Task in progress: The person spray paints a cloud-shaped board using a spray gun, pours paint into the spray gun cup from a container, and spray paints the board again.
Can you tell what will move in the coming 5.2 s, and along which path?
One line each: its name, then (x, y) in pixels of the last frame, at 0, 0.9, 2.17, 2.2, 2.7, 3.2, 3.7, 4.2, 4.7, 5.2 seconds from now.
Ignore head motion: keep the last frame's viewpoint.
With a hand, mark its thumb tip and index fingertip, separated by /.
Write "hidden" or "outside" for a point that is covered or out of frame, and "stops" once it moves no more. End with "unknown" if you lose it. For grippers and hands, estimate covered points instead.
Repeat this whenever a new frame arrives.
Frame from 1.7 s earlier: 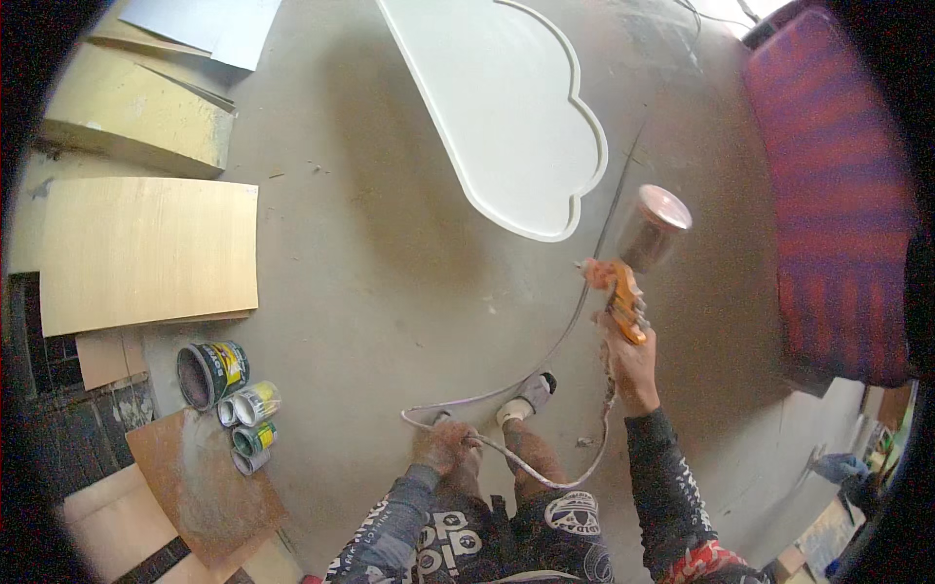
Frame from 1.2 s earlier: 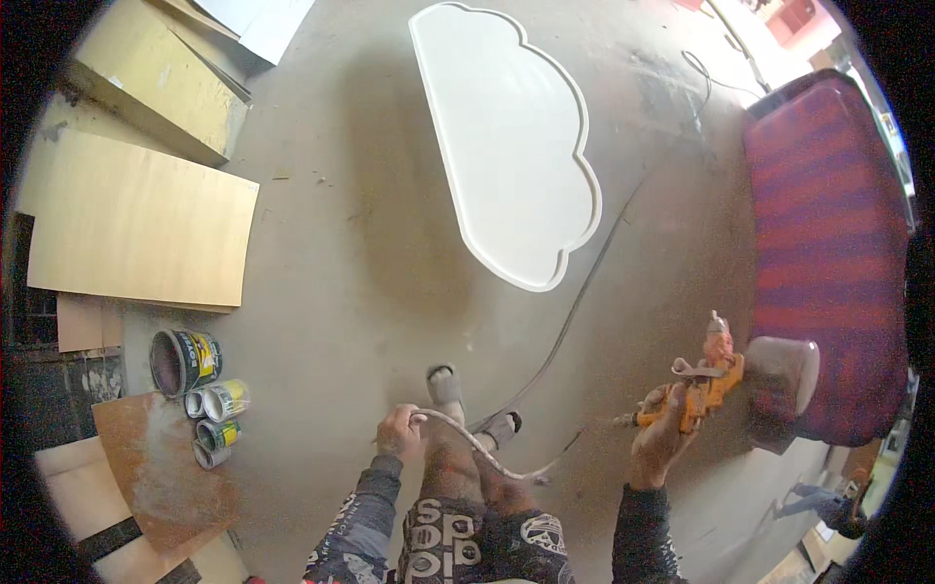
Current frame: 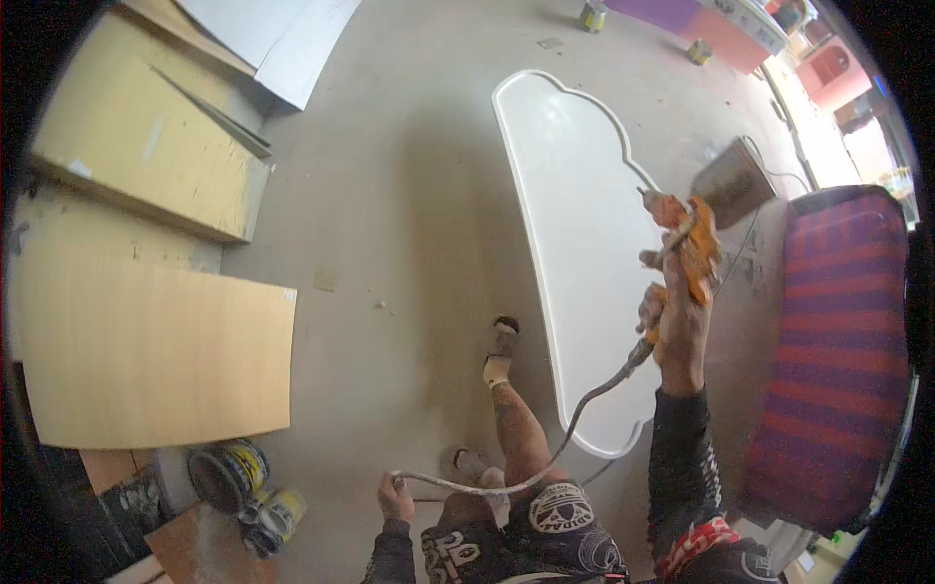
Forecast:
orange spray gun with paint cup: (697, 226) (588, 128) (593, 111) (590, 110) (633, 129) (594, 129) (621, 145) (643, 162) (593, 167) (675, 179)
gray air hose: (541, 474) (619, 358) (584, 325) (587, 325) (606, 336) (592, 343) (611, 350) (599, 352) (604, 366) (617, 361)
round spray gun cup lid: (760, 165) (576, 68) (610, 62) (606, 61) (656, 84) (612, 77) (639, 96) (674, 116) (604, 112) (705, 135)
left hand: (402, 478)/(399, 481) (479, 471)/(465, 467) (463, 462)/(450, 460) (467, 460)/(454, 457) (476, 465)/(464, 461) (465, 464)/(452, 459) (478, 468)/(465, 459) (458, 466)/(446, 456) (474, 473)/(460, 460) (466, 466)/(454, 455)
right hand: (677, 255)/(664, 252) (586, 145)/(589, 161) (583, 126)/(585, 146) (580, 128)/(582, 148) (620, 141)/(621, 162) (584, 148)/(584, 163) (609, 160)/(609, 176) (628, 176)/(629, 191) (588, 193)/(587, 203) (660, 186)/(662, 200)

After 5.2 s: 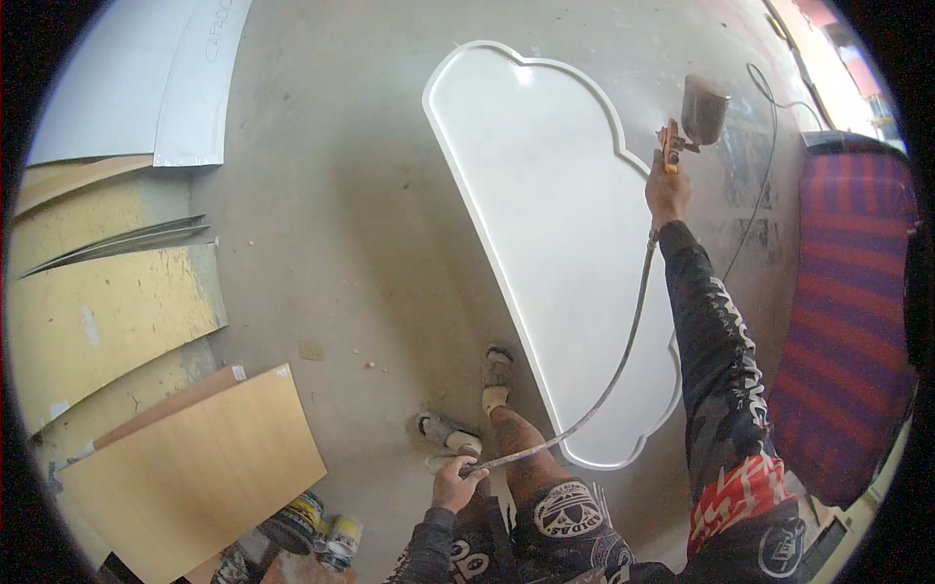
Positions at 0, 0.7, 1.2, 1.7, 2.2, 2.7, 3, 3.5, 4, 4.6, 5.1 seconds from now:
orange spray gun with paint cup: (673, 140) (597, 173) (662, 176) (634, 176) (709, 155) (641, 206) (675, 221) (628, 290) (574, 419) (606, 523) (606, 563)
gray air hose: (619, 368) (612, 396) (626, 393) (631, 408) (669, 399) (644, 418) (631, 416) (576, 458) (500, 450) (518, 451) (516, 485)
round spray gun cup lid: (709, 86) (606, 97) (693, 114) (625, 99) (721, 85) (625, 119) (685, 129) (662, 193) (639, 424) outside outside
left hand: (486, 472)/(474, 462) (486, 477)/(473, 463) (480, 473)/(466, 460) (495, 477)/(482, 461) (498, 468)/(487, 453) (491, 478)/(478, 459) (487, 471)/(475, 452) (478, 460)/(467, 441) (460, 443)/(455, 434) (430, 405)/(427, 396) (415, 409)/(412, 397)
right hand: (657, 152)/(660, 165) (592, 206)/(590, 216) (654, 196)/(659, 213) (632, 204)/(633, 218) (695, 170)/(708, 185) (647, 237)/(653, 254) (673, 256)/(665, 254) (622, 338)/(613, 325) (550, 453)/(564, 427) (576, 535)/(598, 514) (597, 578)/(599, 550)

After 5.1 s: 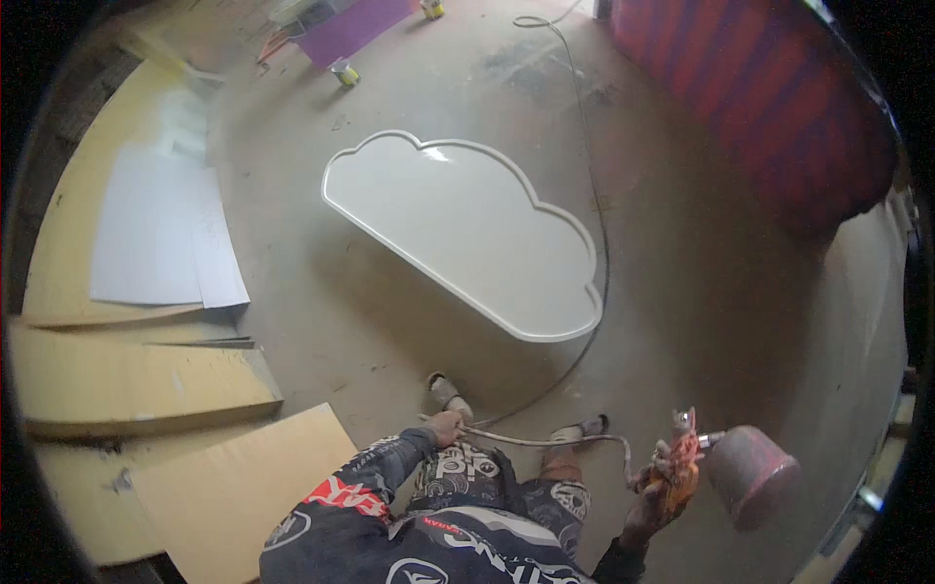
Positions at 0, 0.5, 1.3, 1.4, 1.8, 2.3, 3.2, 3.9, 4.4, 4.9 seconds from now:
orange spray gun with paint cup: (687, 460) (834, 451) (851, 334) (878, 314) hidden (810, 113) (683, 74) (591, 17) (536, 11) (507, 31)
gray air hose: (562, 442) (683, 388) (740, 333) (750, 306) (773, 209) (740, 186) (662, 110) (586, 45) (546, 24) (529, 34)
round spray gun cup lid: (770, 493) hidden (909, 331) hidden hidden hidden (669, 26) outside outside outside
left hand: (464, 434)/(459, 427) (549, 408)/(540, 404) (629, 378)/(619, 374) (651, 363)/(641, 360) (712, 300)/(704, 301) (687, 256)/(682, 262) (619, 83)/(619, 84) outside outside outside
right hand: (680, 480)/(676, 454) (805, 466)/(830, 423) (840, 359)/(840, 329) (871, 335)/(873, 305) (900, 230)/(899, 203) (823, 119)/(803, 122) (698, 79)/(682, 76) (604, 20)/(600, 21) (547, 13)/(537, 16) (521, 28)/(516, 29)

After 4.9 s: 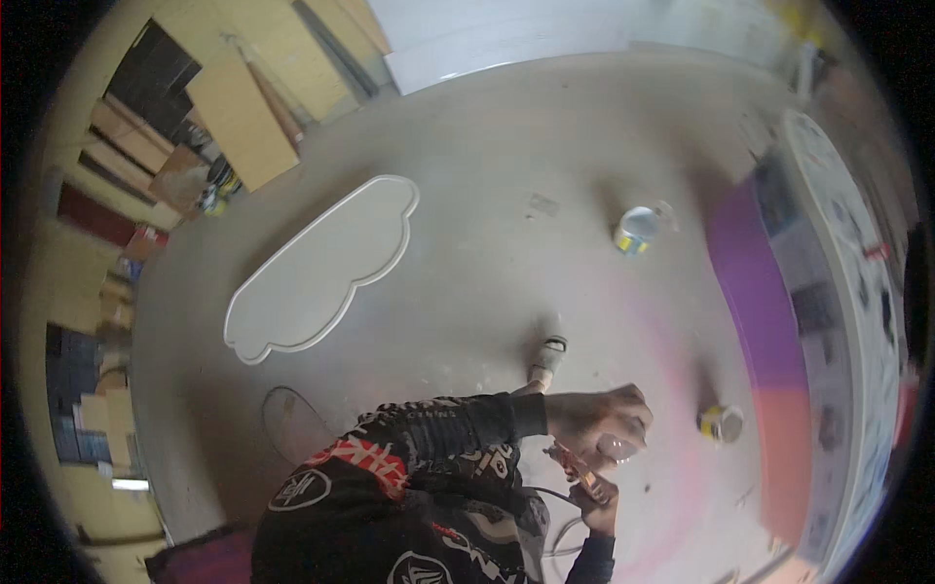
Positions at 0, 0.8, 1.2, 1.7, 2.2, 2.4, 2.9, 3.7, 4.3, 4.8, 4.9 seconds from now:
orange spray gun with paint cup: (584, 473) (645, 390) (639, 394) (643, 409) (632, 397) (637, 398) (634, 403) (620, 402) (591, 397) (595, 388) (593, 387)
gray air hose: (552, 493) (588, 444) (597, 437) (602, 446) (597, 444) (604, 448) (597, 457) (587, 454) (547, 438) (547, 435) hidden
round spray gun cup lid: (621, 435) (601, 296) (592, 318) stops
white paint can with attached open lid: (636, 231) (636, 231) (636, 231) (642, 227) (629, 220) (635, 228) (622, 253) (607, 256) (603, 256) (626, 234) (624, 235)
left hand: (610, 466)/(639, 448) (603, 299)/(605, 290) (563, 305)/(572, 283) (633, 191)/(625, 190) (619, 218)/(616, 210) (629, 245)/(628, 233) (616, 260)/(615, 261) (582, 209)/(591, 218) (565, 228)/(570, 239) (560, 198)/(564, 207) (557, 200)/(560, 208)
right hand: (571, 493)/(577, 486) (634, 416)/(639, 402) (630, 420)/(631, 413) (638, 429)/(638, 428) (632, 422)/(633, 417) (637, 421)/(637, 412) (631, 425)/(637, 412) (614, 425)/(621, 411) (595, 419)/(601, 402) (598, 410)/(603, 395) (595, 408)/(600, 395)

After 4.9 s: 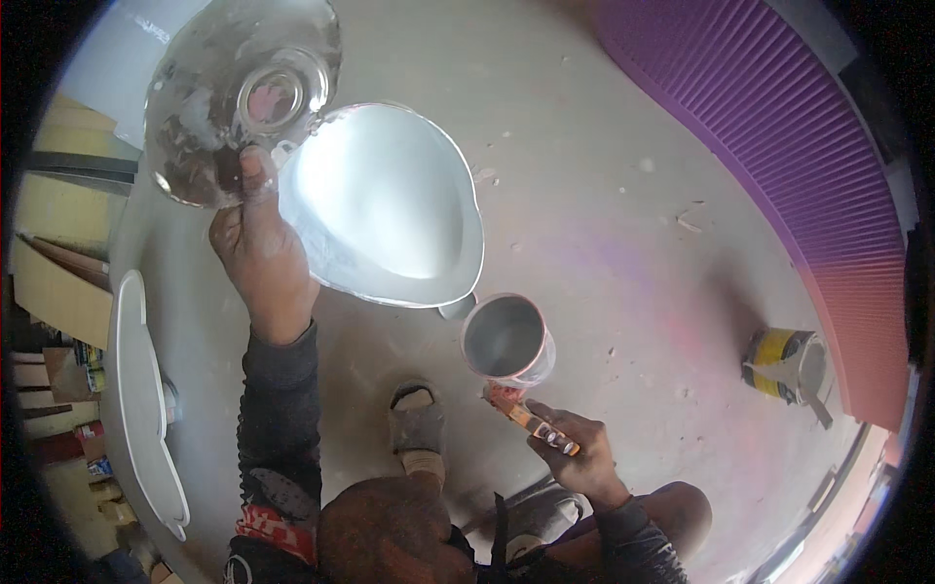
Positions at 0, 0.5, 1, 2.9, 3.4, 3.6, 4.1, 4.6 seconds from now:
orange spray gun with paint cup: (517, 406) (500, 401) (507, 402) (485, 359) (474, 339) (480, 339) (475, 337) (492, 354)
gray air hose: hidden hidden hidden (542, 470) (578, 422) (583, 423) (583, 421) (543, 463)
round spray gun cup lid: (457, 307) hidden hidden hidden hidden hidden hidden (420, 168)
white paint can with attached open lid: (380, 204) (410, 191) (429, 193) (462, 164) (467, 242) stops
left hand: (245, 157)/(286, 154) (246, 168)/(286, 167) (260, 187)/(294, 199) (368, 155)/(385, 148) (354, 212)/(359, 205) (396, 232)/(401, 223) (439, 236)/(441, 223) (417, 193)/(411, 162)
right hand: (534, 441)/(534, 417) (523, 439)/(522, 409) (524, 438)/(524, 404) (502, 395)/(506, 371) (492, 381)/(496, 361) (498, 382)/(501, 361) (498, 380)/(499, 346) (503, 392)/(506, 370)

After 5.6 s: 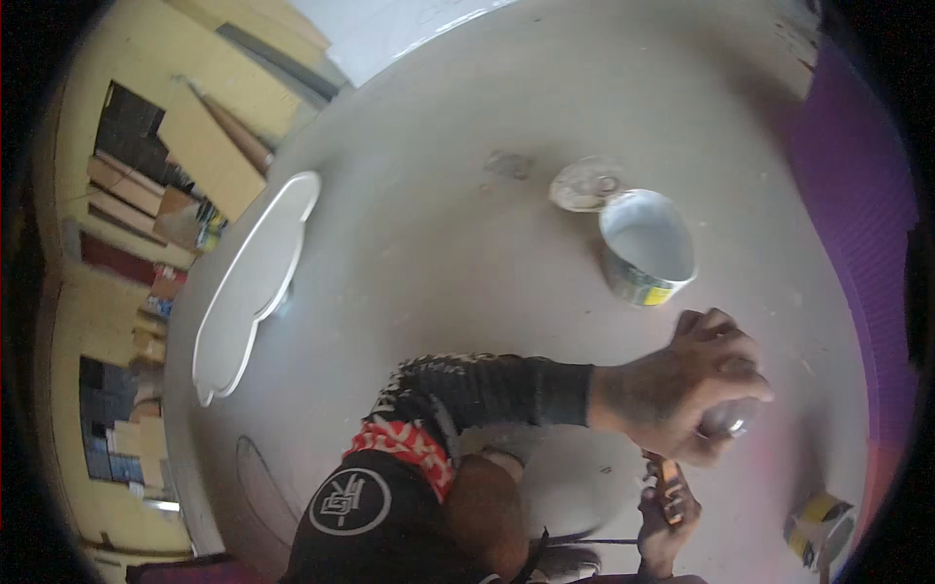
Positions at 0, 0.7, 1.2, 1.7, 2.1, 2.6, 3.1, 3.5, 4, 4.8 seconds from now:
orange spray gun with paint cup: (669, 473) (651, 518) (607, 513) (201, 365) (134, 318) (140, 282) (126, 308) (138, 342) (172, 396) (291, 374)
gray air hose: (596, 540) (568, 571) outside (439, 549) (338, 492) (272, 443) (206, 429) (216, 416) (213, 396) (221, 388)
round spray gun cup lid: (728, 409) (705, 432) (744, 375) (128, 170) (88, 227) (103, 219) (87, 268) (89, 331) (117, 425) (242, 384)
left hand: (716, 437)/(761, 399) (652, 548)/(642, 399) outside/(634, 567) (529, 538)/(534, 532) (434, 505)/(446, 508) (339, 482)/(343, 488) (251, 463)/(253, 467) (245, 451)/(247, 448) (219, 413)/(225, 421) (198, 406)/(201, 420)
right hand: (645, 493)/(654, 486) (631, 555)/(634, 548) (583, 572)/(583, 550) (226, 459)/(237, 417) (146, 384)/(157, 360) (152, 328)/(160, 315) (135, 334)/(147, 331) (147, 349)/(161, 348) (184, 390)/(195, 390) (293, 361)/(312, 355)

